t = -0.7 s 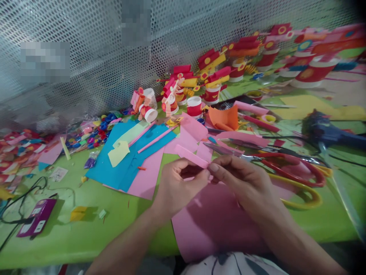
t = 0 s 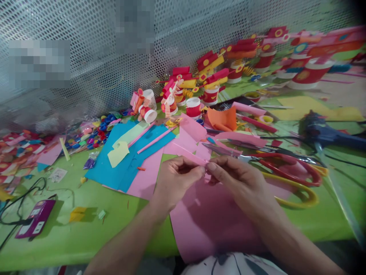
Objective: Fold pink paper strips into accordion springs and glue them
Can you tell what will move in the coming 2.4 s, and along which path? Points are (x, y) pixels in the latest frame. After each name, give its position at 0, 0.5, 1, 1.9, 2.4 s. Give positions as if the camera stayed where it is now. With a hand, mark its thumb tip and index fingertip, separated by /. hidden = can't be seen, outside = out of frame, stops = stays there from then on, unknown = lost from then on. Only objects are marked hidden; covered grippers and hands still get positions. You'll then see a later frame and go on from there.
folded pink paper strips: (198, 160) (200, 159) (197, 159) (198, 163) (201, 174)
left hand: (205, 167)/(204, 169) (209, 167)/(205, 169) (204, 160)/(203, 166) (203, 166)/(204, 167) (207, 165)/(205, 167)

